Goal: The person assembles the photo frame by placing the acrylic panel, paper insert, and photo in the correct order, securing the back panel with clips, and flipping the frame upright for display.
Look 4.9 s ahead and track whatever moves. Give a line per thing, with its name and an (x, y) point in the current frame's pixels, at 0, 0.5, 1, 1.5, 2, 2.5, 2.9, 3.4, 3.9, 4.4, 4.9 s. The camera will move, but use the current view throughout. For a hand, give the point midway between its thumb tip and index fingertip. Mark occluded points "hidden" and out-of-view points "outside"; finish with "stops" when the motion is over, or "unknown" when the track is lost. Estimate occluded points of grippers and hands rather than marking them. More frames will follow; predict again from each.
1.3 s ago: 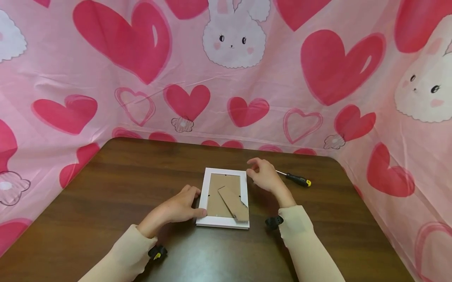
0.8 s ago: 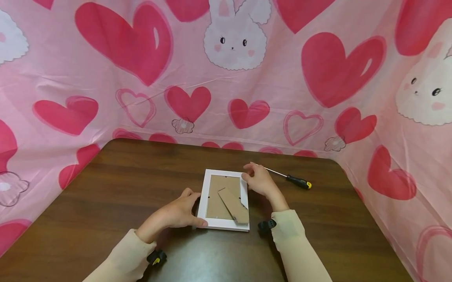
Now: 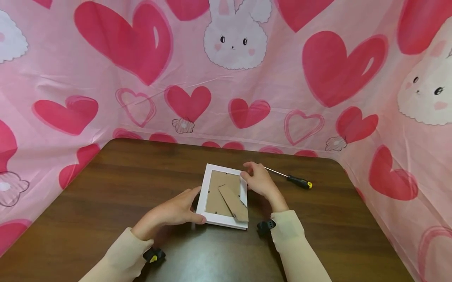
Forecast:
white photo frame: (224, 195) (221, 190) (217, 183) (214, 178) (214, 176) (220, 176) (225, 178) (228, 180) (233, 184) (231, 189) (230, 192)
left hand: (206, 206) (206, 194) (203, 184) (202, 178) (209, 180) (215, 187) (215, 205) (220, 207) (224, 214) (224, 219) (213, 208)
right hand: (242, 171) (241, 170) (241, 164) (241, 163) (242, 161) (244, 157) (245, 155) (248, 153) (247, 154) (249, 162) (250, 166)

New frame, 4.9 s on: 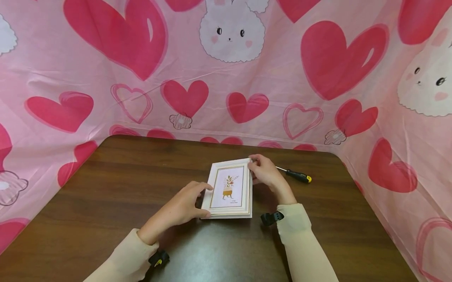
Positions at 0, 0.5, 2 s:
right hand: (248, 161) (246, 168) (243, 176)

